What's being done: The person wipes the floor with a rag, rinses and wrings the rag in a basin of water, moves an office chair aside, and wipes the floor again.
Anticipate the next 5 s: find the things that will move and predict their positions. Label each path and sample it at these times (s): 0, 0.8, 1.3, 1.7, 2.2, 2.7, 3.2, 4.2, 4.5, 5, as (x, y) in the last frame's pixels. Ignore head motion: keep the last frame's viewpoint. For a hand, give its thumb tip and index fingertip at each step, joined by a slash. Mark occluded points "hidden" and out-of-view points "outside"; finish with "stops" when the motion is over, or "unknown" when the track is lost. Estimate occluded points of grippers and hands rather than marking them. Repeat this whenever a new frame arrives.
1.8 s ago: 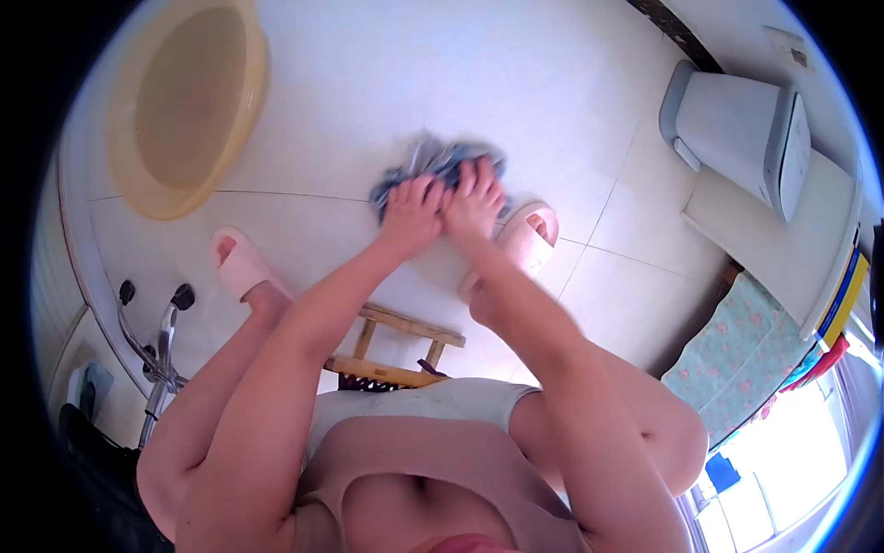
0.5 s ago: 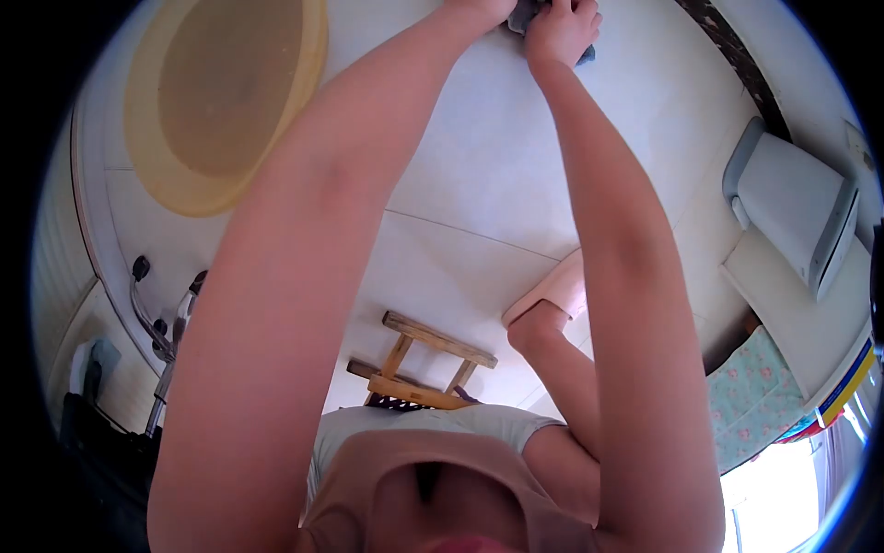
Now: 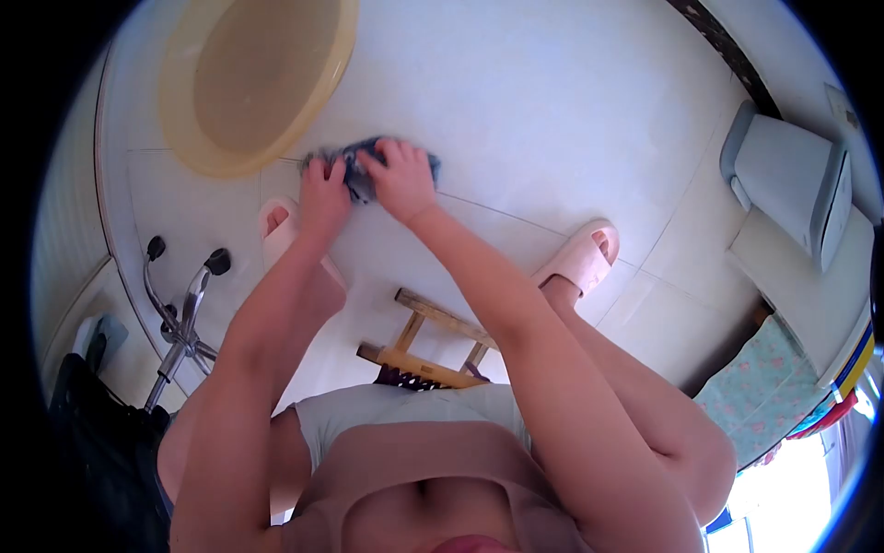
blue-gray rag: (366, 166) (604, 39) (539, 178) (461, 257) (456, 186) (521, 108) (690, 96) (462, 236) stops
small wooden folding stool: (428, 348) (428, 348) (428, 348) (428, 348) (428, 348) (428, 348) (428, 348) (428, 348) (442, 365) (463, 378)
left hand: (341, 182)/(343, 158) (613, 58)/(598, 36) (528, 207)/(555, 176) (449, 268)/(455, 240) (412, 181)/(411, 150) (523, 143)/(494, 114) (677, 104)/(688, 97) (433, 368)/(431, 340) (432, 387)/(418, 379) (471, 299)/(473, 295)
right hand: (378, 173)/(363, 157) (635, 53)/(632, 40) (560, 191)/(570, 174) (473, 247)/(474, 232) (519, 160)/(519, 130) (529, 98)/(508, 89) (695, 106)/(701, 99) (482, 245)/(495, 221) stops

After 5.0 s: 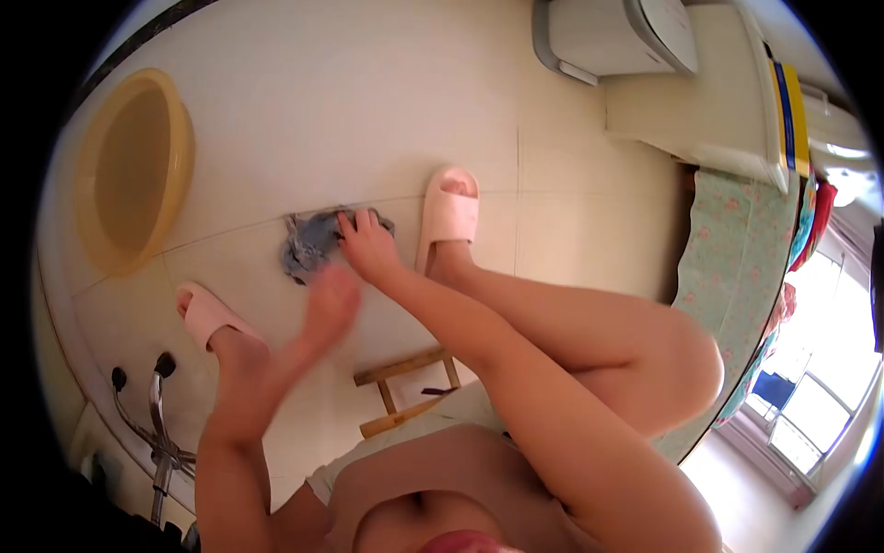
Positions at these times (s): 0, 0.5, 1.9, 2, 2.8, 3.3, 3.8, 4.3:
blue-gray rag: (323, 241) (341, 292) (347, 231) (354, 221) (506, 230) (347, 253) (337, 269) (346, 262)
left hand: (354, 291)/(352, 286) (332, 303)/(327, 289) (335, 238)/(325, 222) (340, 226)/(326, 213) (519, 218)/(522, 221) (320, 248)/(329, 245) (335, 329)/(335, 303) (312, 292)/(324, 275)
right hand: (345, 244)/(343, 215) (352, 279)/(349, 272) (359, 212)/(354, 211) (376, 205)/(367, 203) (495, 249)/(507, 240) (353, 280)/(350, 255) (383, 312)/(381, 275) (375, 274)/(374, 245)

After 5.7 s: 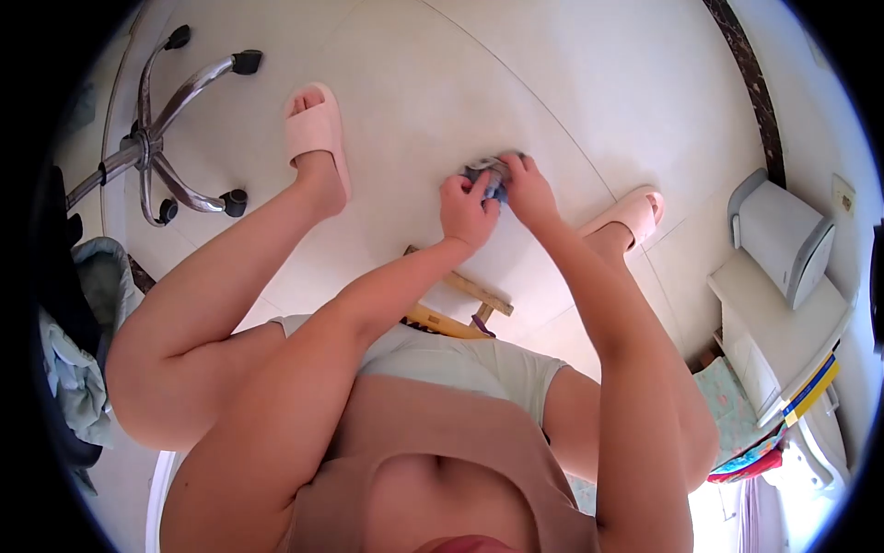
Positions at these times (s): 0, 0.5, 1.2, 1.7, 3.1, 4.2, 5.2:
blue-gray rag: (492, 177) (448, 187) (444, 41) (468, 165) stops
yellow plastic basin: outside outside outside outside outside (483, 65) (477, 153)
left hand: (489, 202)/(487, 179) (443, 220)/(452, 197) (430, 28)/(405, 20) outside unknown
right hand: (510, 179)/(503, 159) (449, 212)/(468, 201) (494, 143)/(491, 130) (494, 191)/(494, 174) outside (627, 52)/(635, 70) (608, 156)/(592, 167)

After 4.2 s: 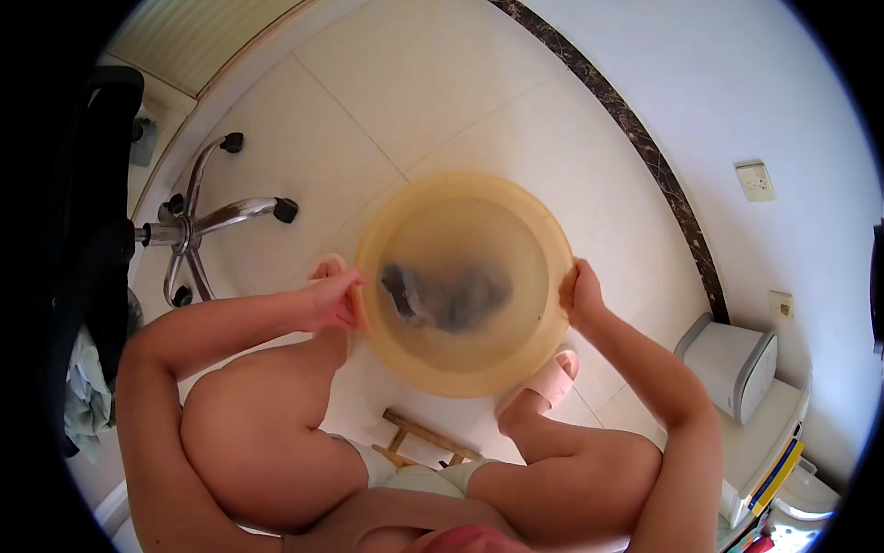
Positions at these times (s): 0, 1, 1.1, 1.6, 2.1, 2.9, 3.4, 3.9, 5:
yellow plastic basin: (464, 283) (457, 343) (457, 343) (463, 334) stops
black wheeled office chair: (97, 242) (97, 242) (97, 242) (97, 242) (99, 245) (115, 247) (95, 274) (83, 285) hidden
left hand: (365, 277)/(370, 305) (369, 342)/(362, 360) (370, 340)/(365, 358) (278, 320)/(285, 323) (125, 416)/(119, 411) (125, 390)/(129, 356) unknown
right hand: (574, 262)/(576, 278) (556, 344)/(543, 354) (557, 341)/(543, 352) (523, 300)/(532, 284) (82, 337)/(64, 263) (97, 236)/(83, 158) (87, 257)/(72, 168) (79, 263)/(67, 185) unknown

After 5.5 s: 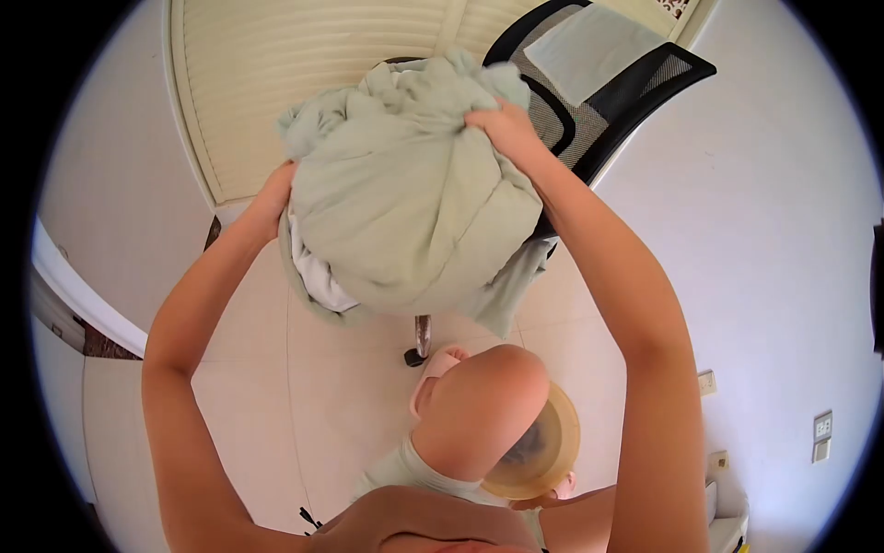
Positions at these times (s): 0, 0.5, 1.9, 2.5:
pale green quilt: (407, 194) hidden (449, 119) (454, 133)

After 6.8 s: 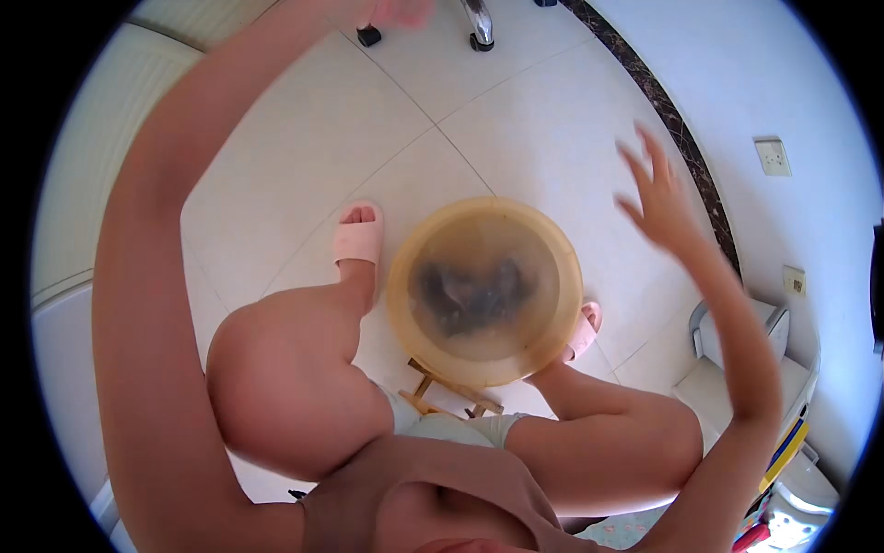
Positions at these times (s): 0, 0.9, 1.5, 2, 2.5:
small wooden folding stool: (449, 395) (449, 395) (449, 395) (431, 408) (411, 402)
black wheeled office chair: (463, 14) (486, 90) stops
left hand: outside (322, 498)/(314, 462) (381, 477)/(357, 460) (456, 438)/(460, 425) (420, 438)/(394, 436)

